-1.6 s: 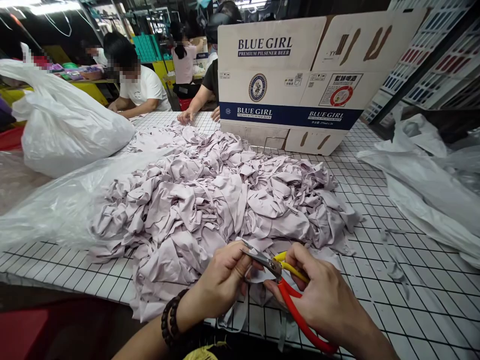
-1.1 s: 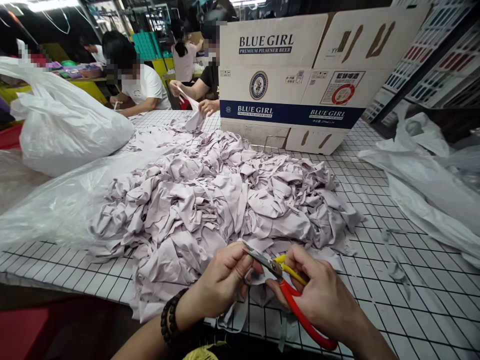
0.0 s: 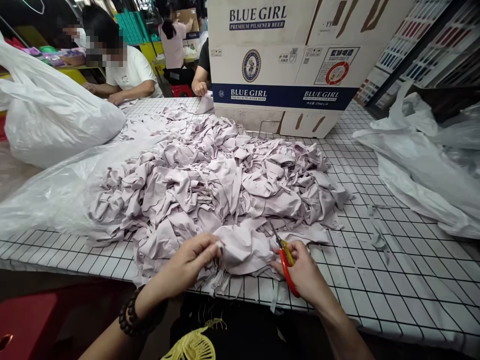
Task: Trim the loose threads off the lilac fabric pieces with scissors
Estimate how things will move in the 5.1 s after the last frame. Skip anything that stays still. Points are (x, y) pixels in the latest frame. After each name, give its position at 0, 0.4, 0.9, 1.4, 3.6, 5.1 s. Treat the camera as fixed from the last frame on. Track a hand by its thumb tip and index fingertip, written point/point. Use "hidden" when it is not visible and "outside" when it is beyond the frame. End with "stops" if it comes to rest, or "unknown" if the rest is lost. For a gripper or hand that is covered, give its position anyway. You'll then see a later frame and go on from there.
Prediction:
scissors with red and yellow handles: (286, 260) (349, 218) (355, 255) (351, 227) (272, 237) (279, 254)
lilac fabric piece: (245, 248) (258, 224) (280, 246) (283, 263) (258, 241) (254, 234)
left hand: (219, 246)/(221, 260) (190, 174)/(202, 178) (240, 244)/(241, 259) (239, 248)/(244, 240) (253, 233)/(257, 249) (250, 232)/(257, 251)
right hand: (271, 258)/(287, 253) (314, 217)/(332, 211) (322, 257)/(338, 246) (326, 222)/(348, 225) (248, 233)/(262, 228) (265, 255)/(286, 251)

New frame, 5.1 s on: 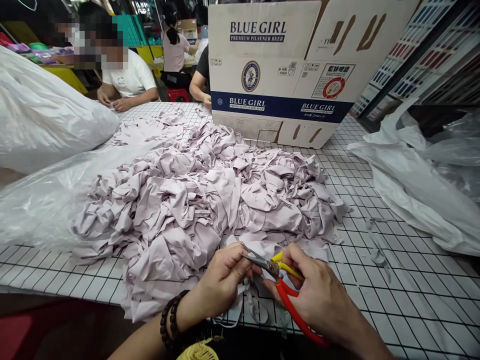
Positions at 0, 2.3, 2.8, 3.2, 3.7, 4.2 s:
scissors with red and yellow handles: (283, 279) hidden (280, 253) (288, 261) (287, 270) (325, 259)
lilac fabric piece: hidden (229, 190) (249, 251) (258, 263) (254, 260) (270, 263)
left hand: (253, 256)/(260, 276) (234, 184)/(228, 187) (249, 271)/(243, 281) (260, 238)/(248, 234) (232, 235)/(226, 242) (229, 235)/(220, 222)

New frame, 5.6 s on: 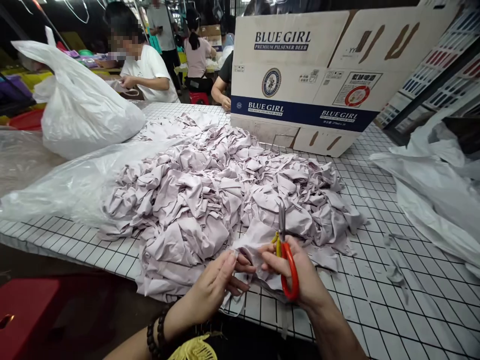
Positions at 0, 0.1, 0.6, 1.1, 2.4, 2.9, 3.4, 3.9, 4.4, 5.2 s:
scissors with red and yellow handles: (283, 251) (272, 260) (273, 263) (268, 246) (281, 257) (292, 269) (284, 275) (281, 275) (279, 277) (281, 281)
lilac fabric piece: (257, 246) (252, 248) (251, 249) (249, 254) (263, 244) (265, 249) (264, 248) stops
left hand: (236, 257)/(248, 265) (238, 258)/(246, 269) (224, 242)/(234, 232) (238, 273)/(234, 274) (261, 253)/(265, 265) (256, 246)/(256, 258) (252, 251)/(251, 270) (251, 253)/(251, 271) (254, 254)/(250, 273) (257, 254)/(259, 272)
right hand: (259, 253)/(271, 247) (250, 265)/(265, 253) (250, 269)/(267, 253) (253, 242)/(267, 234) (259, 254)/(276, 246) (270, 273)/(288, 264) (270, 280)/(288, 270) (266, 277)/(286, 270) (265, 278)/(285, 273) (265, 279)/(291, 279)

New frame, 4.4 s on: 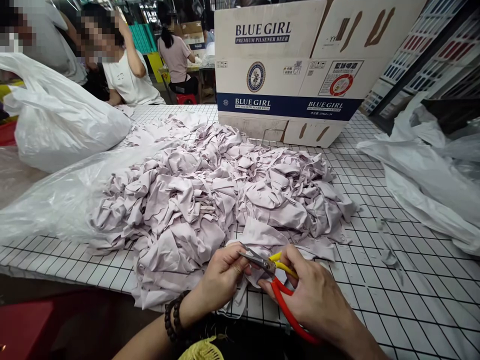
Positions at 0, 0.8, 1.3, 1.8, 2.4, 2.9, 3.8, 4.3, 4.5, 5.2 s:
scissors with red and yellow handles: (278, 276) (281, 281) (293, 263) (319, 274) (338, 261) (378, 263) (327, 256) (279, 262) (276, 266) (264, 242)
lilac fabric piece: (259, 246) (258, 246) (260, 255) (274, 266) (270, 245) (278, 264) (274, 251) (259, 239) stops
left hand: (250, 256)/(248, 276) (253, 256)/(257, 274) (284, 316)/(298, 320) (248, 268)/(252, 249) (215, 227)/(222, 223) (213, 241)/(215, 249) (251, 262)/(243, 265) (253, 260)/(249, 267) (257, 262)/(260, 265) (250, 236)/(255, 250)
right hand: (265, 278)/(284, 272) (265, 280)/(290, 277) (270, 260)/(274, 268) (291, 267)/(298, 272) (311, 255)/(323, 248) (343, 260)/(362, 280) (304, 250)/(322, 249) (263, 262)/(278, 257) (261, 265)/(271, 254) (247, 242)/(262, 237)

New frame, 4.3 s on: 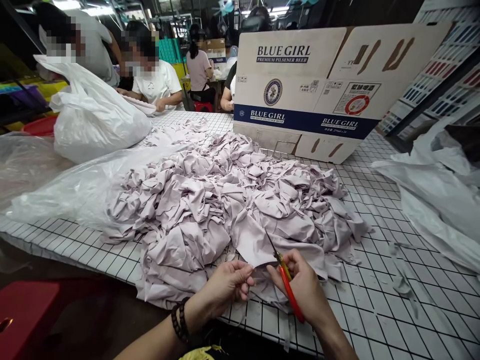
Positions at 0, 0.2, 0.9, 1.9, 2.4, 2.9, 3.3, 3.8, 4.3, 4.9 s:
scissors with red and yellow handles: (283, 272) (279, 275) (269, 250) (278, 268) (278, 271) (278, 273) (279, 276) (282, 259) (321, 238) (312, 225)
lilac fabric piece: (264, 246) (261, 244) (263, 244) (268, 249) (268, 250) (266, 251) (266, 252) (265, 253) (276, 280) (268, 263)
left hand: (257, 265)/(251, 273) (260, 268)/(263, 272) (256, 241)/(259, 256) (262, 245)/(258, 261) (262, 246)/(258, 262) (260, 248)/(257, 264) (261, 250)/(257, 266) (252, 242)/(253, 256) (261, 286)/(252, 286) (254, 275)/(250, 271)
right hand: (266, 270)/(282, 267) (264, 272)/(275, 262) (252, 247)/(267, 245) (269, 270)/(283, 262) (269, 269)/(284, 265) (268, 269)/(284, 267) (268, 272)/(287, 273) (276, 260)/(287, 256) (302, 247)/(306, 262) (290, 227)/(296, 239)

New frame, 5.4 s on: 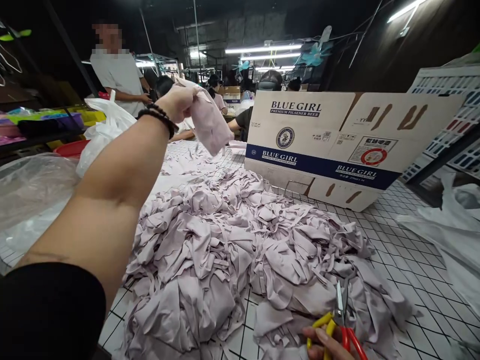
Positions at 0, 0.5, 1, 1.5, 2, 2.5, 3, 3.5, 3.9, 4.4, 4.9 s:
scissors with red and yellow handles: (300, 294) (271, 277) (249, 265) (291, 306) (314, 309) (338, 313) (360, 303) (323, 304) (293, 336) (306, 334) outside
lilac fabric piece: hidden (231, 234) (227, 247) (236, 253) outside (293, 349) outside outside outside outside outside
left hand: (213, 112)/(217, 123) (227, 237)/(222, 234) (222, 268)/(228, 266) (231, 236)/(225, 243) (308, 259)/(314, 276) outside/(244, 319) outside (282, 336)/(291, 345) (283, 345)/outside (264, 326)/(277, 352) (277, 323)/(283, 344)

